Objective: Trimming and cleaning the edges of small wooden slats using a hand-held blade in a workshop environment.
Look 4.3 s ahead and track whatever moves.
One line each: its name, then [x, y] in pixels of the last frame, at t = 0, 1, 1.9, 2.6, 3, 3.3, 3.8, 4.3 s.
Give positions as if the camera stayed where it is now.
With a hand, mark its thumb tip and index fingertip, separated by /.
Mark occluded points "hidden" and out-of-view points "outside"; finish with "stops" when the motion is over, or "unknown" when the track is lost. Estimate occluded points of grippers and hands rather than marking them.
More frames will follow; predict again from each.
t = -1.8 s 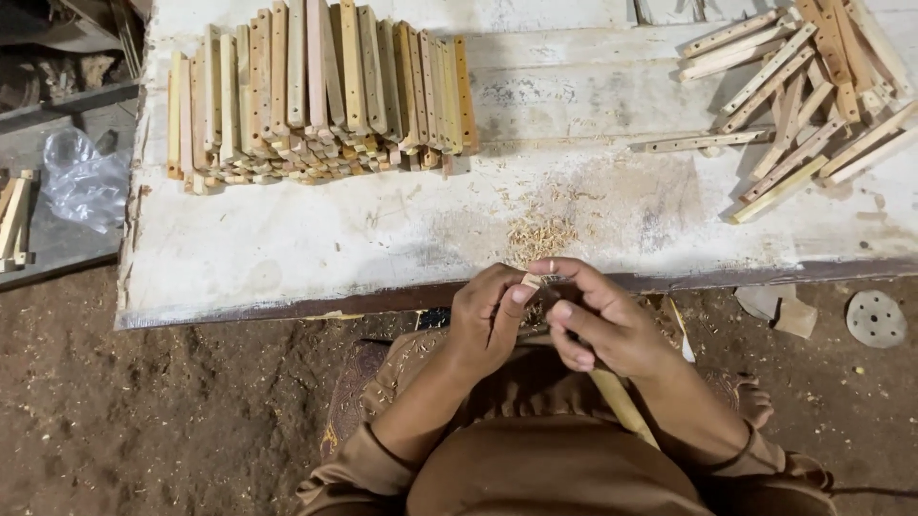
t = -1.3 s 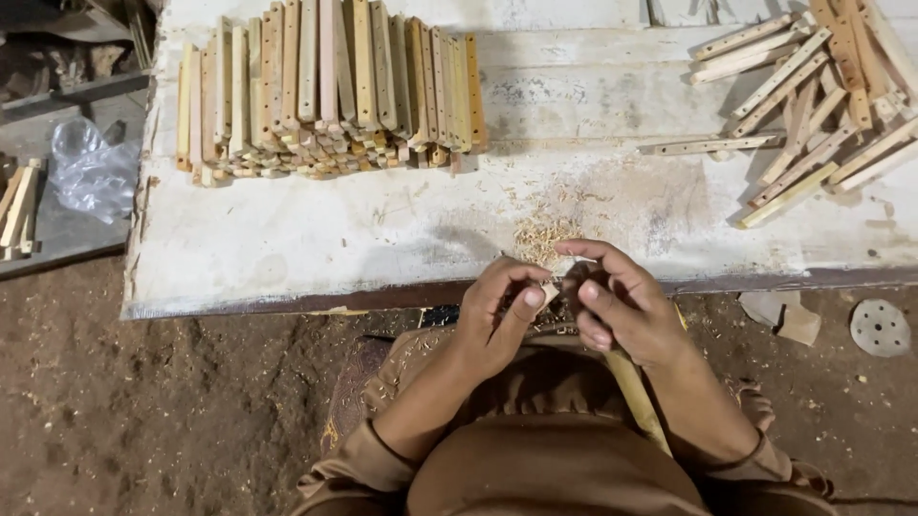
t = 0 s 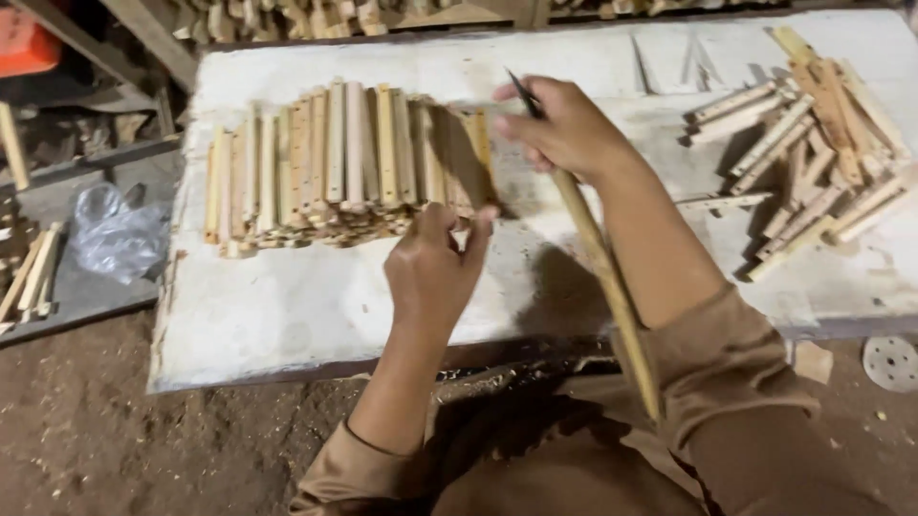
knife with long wooden handle: [592, 244] [770, 428] [669, 451] [658, 471] [656, 461] [672, 448] [649, 463] [665, 436]
wooden slat with drilled holes: [717, 202] [749, 259] [602, 353] [583, 366] [579, 359] [580, 358] [578, 372] [584, 369]
left hand: [494, 221]/[455, 231] [708, 262]/[714, 243] [587, 354]/[597, 330] [579, 360]/[568, 352] [578, 358]/[568, 357] [565, 350]/[582, 353] [580, 362]/[567, 360] [575, 364]/[587, 368]
right hand: [499, 119]/[498, 102] [785, 325]/[735, 291] [629, 362]/[603, 330] [610, 387]/[586, 342] [607, 377]/[578, 348] [638, 355]/[614, 312] [601, 384]/[579, 344] [631, 342]/[609, 313]

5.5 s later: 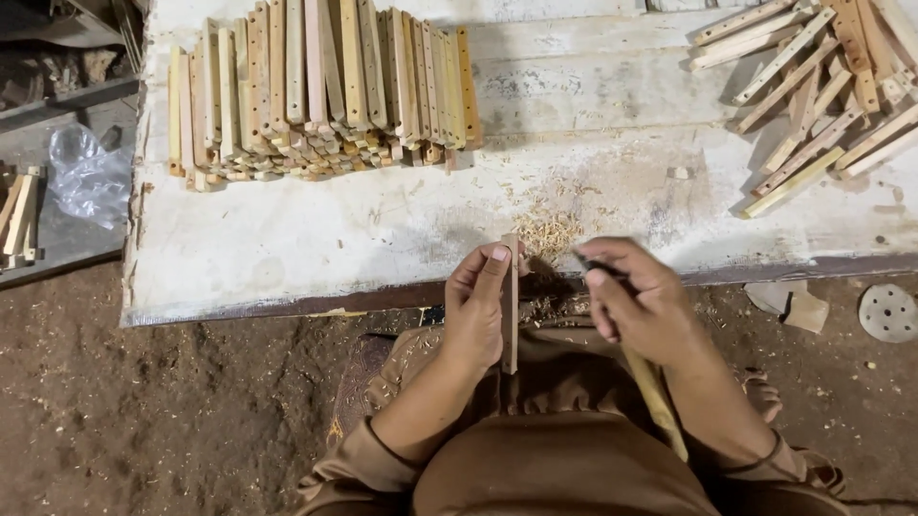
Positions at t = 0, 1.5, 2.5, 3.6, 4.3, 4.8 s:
knife with long wooden handle: [637, 364] [619, 366] [613, 381] [612, 381] [630, 359] [627, 361]
wooden slat with drilled holes: [511, 304] [523, 323] [540, 292] [537, 290] [560, 296] [552, 298]
left hand: [503, 247]/[519, 252] [520, 263]/[529, 274] [538, 289]/[540, 291] [521, 287]/[542, 296] [557, 317]/[558, 288] [553, 303]/[549, 303]
right hand: [597, 277]/[578, 250] [583, 294]/[564, 266] [566, 308]/[548, 282] [568, 311]/[546, 276] [578, 291]/[568, 262] [569, 299]/[565, 263]

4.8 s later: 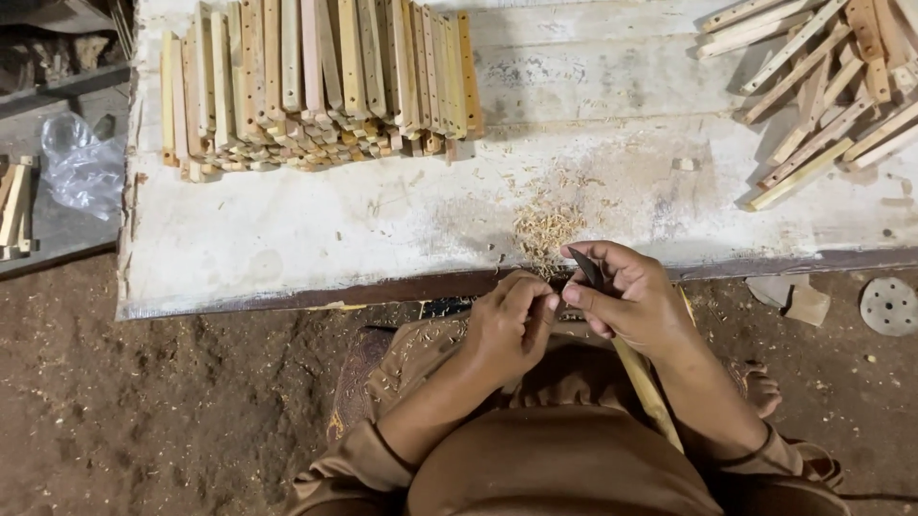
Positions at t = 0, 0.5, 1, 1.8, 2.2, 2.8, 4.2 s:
knife with long wooden handle: [630, 358] [656, 349] [630, 367] [653, 349] [633, 360] [623, 376] [614, 373]
wooden slat with drilled holes: [554, 294] [576, 301] [551, 279] [552, 288] [508, 277] [535, 279] [534, 285]
left hand: [555, 299]/[551, 299] [578, 350]/[567, 282] [545, 303]/[538, 276] [538, 324]/[542, 291] [508, 289]/[476, 243] [540, 288]/[546, 269] [542, 291]/[536, 288]
right hand: [571, 295]/[568, 258] [611, 266]/[609, 231] [581, 287]/[577, 235] [620, 260]/[604, 232] [597, 277]/[579, 251] [578, 297]/[557, 257] [565, 298]/[545, 267]

